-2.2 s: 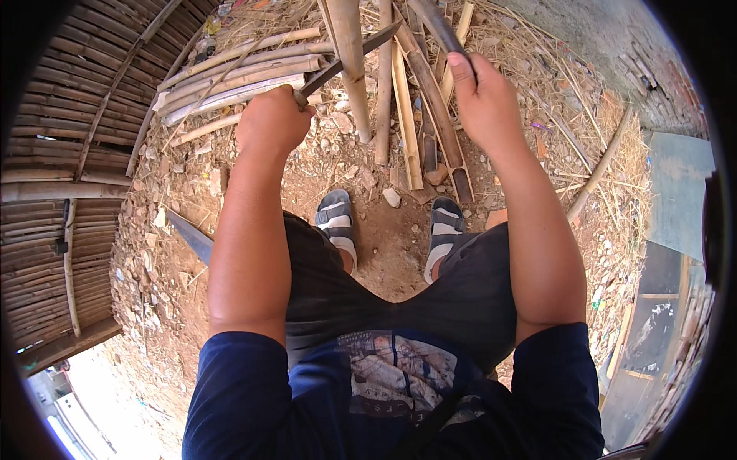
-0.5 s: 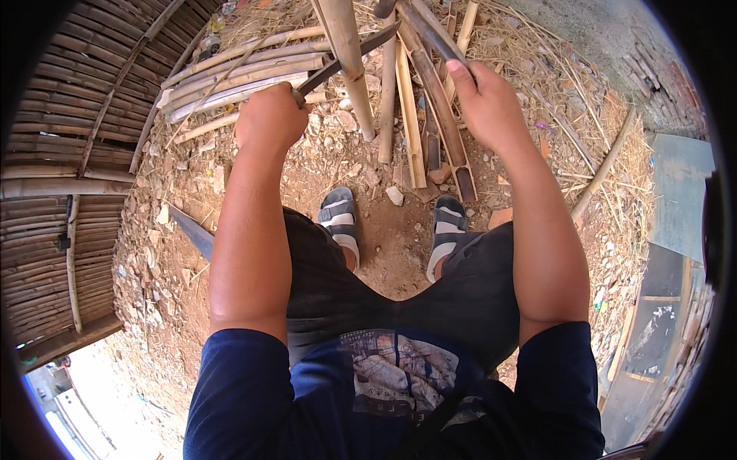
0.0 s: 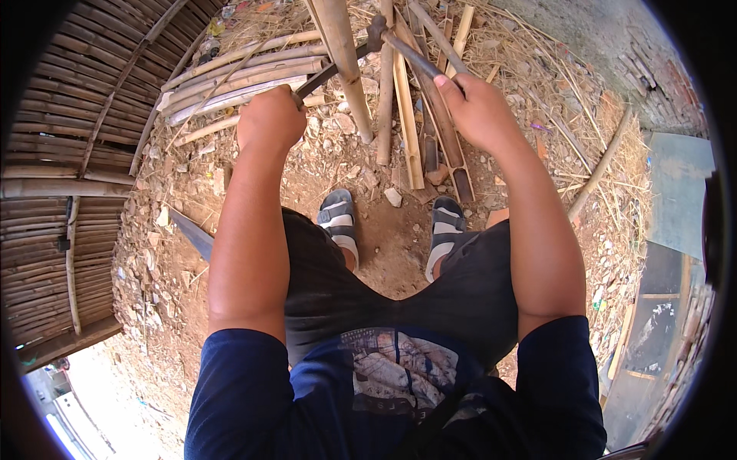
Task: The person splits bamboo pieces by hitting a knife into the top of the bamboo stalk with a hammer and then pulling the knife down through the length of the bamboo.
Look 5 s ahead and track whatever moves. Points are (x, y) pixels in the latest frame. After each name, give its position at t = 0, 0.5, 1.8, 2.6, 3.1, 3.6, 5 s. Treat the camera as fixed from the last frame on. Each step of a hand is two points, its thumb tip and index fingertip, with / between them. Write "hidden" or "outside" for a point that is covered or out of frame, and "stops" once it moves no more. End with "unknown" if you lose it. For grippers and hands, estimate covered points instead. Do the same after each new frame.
long knife with wooden handle: (336, 68) (342, 71) (353, 67) (344, 68) stops
hammer: (412, 55) (427, 41) (436, 38) (469, 22) (485, 22) (478, 28) (471, 18)
bamboo stalk: (346, 58) (351, 59) (364, 58) (355, 61) stops
left hand: (298, 108)/(289, 105) (303, 106)/(294, 103) stops
right hand: (442, 74)/(456, 98) (454, 67)/(461, 91) (464, 72)/(469, 92) (469, 58)/(475, 78) (474, 58)/(473, 83) (464, 63)/(468, 80) (472, 49)/(473, 75)

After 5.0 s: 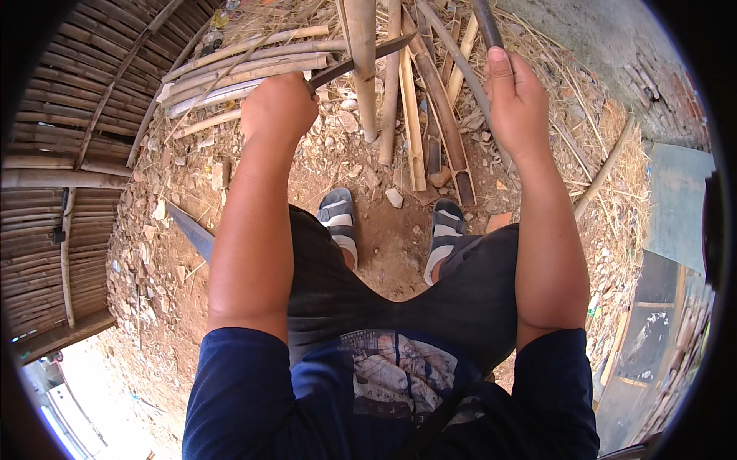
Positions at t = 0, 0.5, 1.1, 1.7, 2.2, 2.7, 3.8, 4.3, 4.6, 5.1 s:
long knife with wooden handle: (350, 66) (350, 64) (354, 63) (368, 67) (358, 66) (354, 68) (351, 69) (356, 70) (360, 71) (353, 76)
hammer: (486, 21) (502, 18) (489, 27) (432, 71) (437, 55) (433, 65) (427, 88) (428, 58) (442, 29) (439, 51)
bamboo stalk: (363, 59) (362, 58) (365, 59) (382, 57) (369, 55) (363, 53) (360, 54) (367, 58) (370, 57) (363, 53)
left hand: (313, 99)/(297, 93) (312, 99)/(297, 93) (314, 96)/(299, 91) (325, 99)/(313, 92) (318, 103)/(306, 97) (316, 104)/(302, 98) (314, 107)/(303, 101) (318, 108)/(307, 102) (324, 111)/(310, 105) (321, 118)/(301, 109)
right hand: (487, 53)/(484, 78) (488, 50)/(485, 75) (472, 63)/(472, 83) (455, 78)/(464, 101) (465, 77)/(473, 99) (452, 85)/(462, 106) (453, 100)/(465, 121) (455, 79)/(465, 102) (466, 66)/(471, 93) (465, 77)/(469, 103)

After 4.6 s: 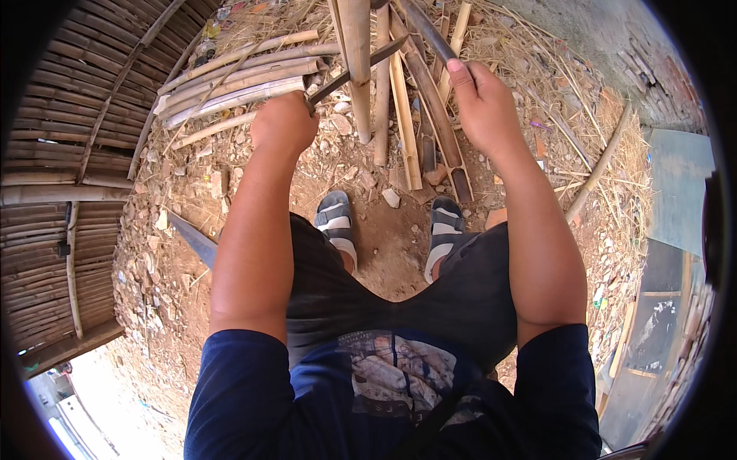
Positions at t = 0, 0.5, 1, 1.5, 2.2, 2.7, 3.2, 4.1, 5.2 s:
long knife with wooden handle: (348, 75) (342, 80) (330, 76) (327, 87) (340, 84) (330, 89) (326, 90) (332, 96) (330, 104)
hammer: (424, 28) (424, 50) (456, 19) (465, 17) (411, 74) (402, 74) (398, 75) (399, 85) (392, 88)
bamboo stalk: (357, 60) (350, 57) (332, 47) (329, 52) (351, 53) (338, 56) (330, 58) (338, 64) (330, 62)
left hand: (314, 116)/(300, 111) (312, 123)/(293, 115) (300, 113)/(280, 114) (291, 128)/(277, 125) (294, 121)/(289, 116) (287, 120)/(278, 119) (284, 122)/(277, 121) (289, 128)/(284, 126) (288, 136)/(284, 134)
right hand: (450, 63)/(458, 90) (451, 74)/(458, 100) (474, 62)/(469, 81) (472, 53)/(471, 70) (428, 102)/(443, 119) (420, 101)/(433, 116) (418, 100)/(432, 117) (421, 100)/(433, 117) (414, 106)/(427, 125)

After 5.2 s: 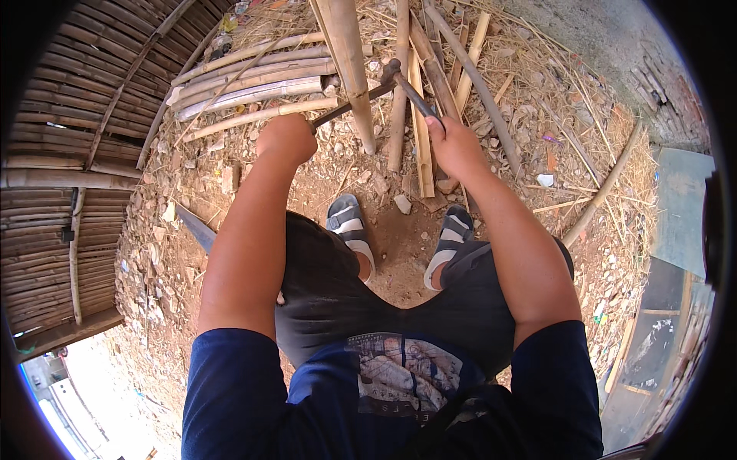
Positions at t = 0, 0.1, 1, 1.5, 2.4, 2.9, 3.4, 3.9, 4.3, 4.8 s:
long knife with wooden handle: (349, 106) (348, 104) (356, 99) (365, 101) (352, 97) (359, 100) (362, 102) stops
hammer: (412, 94) (426, 69) (426, 72) (444, 66) (438, 53) (462, 44) (454, 48) (442, 51) (407, 93) (410, 100)
bamboo stalk: (350, 63) (349, 62) (362, 63) (377, 66) (358, 74) (371, 75) stops
left hand: (305, 136)/(300, 133) (304, 136)/(300, 134) (314, 131)/(306, 129) (322, 132)/(313, 130) (316, 130)/(308, 129) (321, 131)/(315, 129) (325, 132)/(316, 131) stops
right hand: (433, 113)/(444, 133) (448, 95)/(453, 118) (437, 104)/(445, 117) (447, 104)/(451, 118) (442, 92)/(446, 108) (459, 80)/(457, 102) (453, 84)/(452, 102) (442, 92)/(443, 110) (421, 118)/(429, 132) (420, 123)/(428, 138)

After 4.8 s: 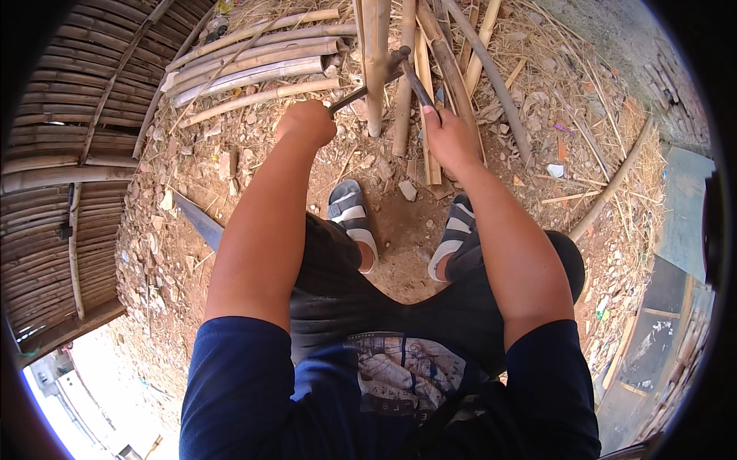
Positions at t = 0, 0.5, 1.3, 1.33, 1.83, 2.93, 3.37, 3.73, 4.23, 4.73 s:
long knife with wooden handle: (363, 91) (366, 93) (364, 98) (365, 98) (363, 101) (356, 98) (361, 102) (354, 110) stops
hammer: (416, 84) (424, 93) (449, 38) (453, 39) (451, 40) (450, 41) (427, 55) (408, 124) (400, 107) (406, 91)
bamboo stalk: (375, 55) (380, 54) (374, 56) (377, 57) (373, 58) (362, 60) (370, 63) (361, 63) (365, 67) (366, 67)
left hand: (325, 123)/(317, 122) (328, 123)/(321, 122) (321, 127)/(316, 126) (322, 127)/(317, 126) (323, 128)/(317, 126) (315, 126)/(311, 124) (321, 131)/(314, 129) (317, 132)/(311, 130) (319, 138)/(313, 132) (321, 138)/(315, 135)
right hand: (428, 108)/(435, 125) (435, 115)/(445, 127) (445, 77)/(446, 96) (447, 78)/(448, 97) (448, 79)/(449, 96) (445, 73)/(444, 89) (431, 77)/(435, 97) (421, 137)/(434, 148) (414, 117)/(424, 129) (418, 111)/(424, 127)

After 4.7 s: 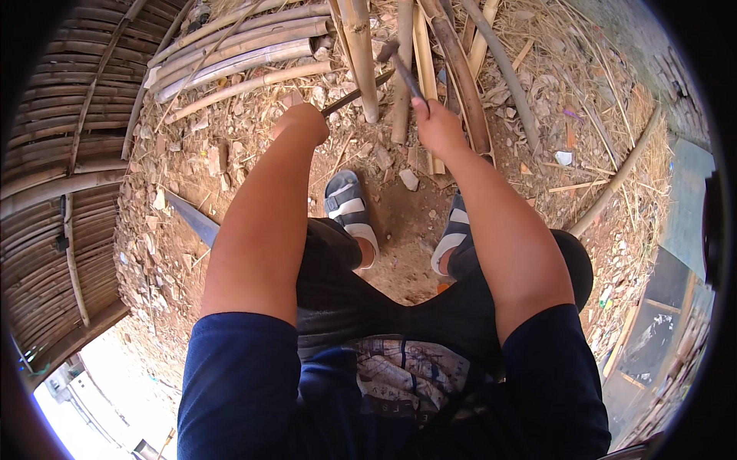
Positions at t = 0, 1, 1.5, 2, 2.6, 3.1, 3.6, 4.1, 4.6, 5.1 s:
long knife with wooden handle: (354, 95) (352, 107) (345, 114) (354, 113) (415, 76) (474, 82) (513, 112) (579, 106) (583, 12) hidden
hammer: (405, 75) (417, 53) (414, 70) (442, 55) (634, 57) (660, 85) (683, 119) hidden hidden (663, 85)
bamboo stalk: (359, 48) (355, 51) (353, 49) (348, 52) (423, 24) (506, 19) (558, 70) (614, 74) (612, 52) hidden
left hand: (313, 128)/(306, 125) (317, 134)/(313, 130) (317, 136)/(310, 134) (327, 135)/(321, 131) (404, 120)/(379, 119) (474, 135)/(450, 137) (503, 179)/(478, 168) (563, 194)/(526, 170) (596, 87)/(542, 79) unknown
right hand: (419, 98)/(426, 114) (416, 86)/(420, 103) (419, 91)/(421, 111) (444, 78)/(437, 100) (612, 93)/(590, 113) (614, 103)/(614, 116) (636, 105)/(637, 108) (683, 159)/(682, 163) (678, 148)/(658, 163) (620, 115)/(614, 137)

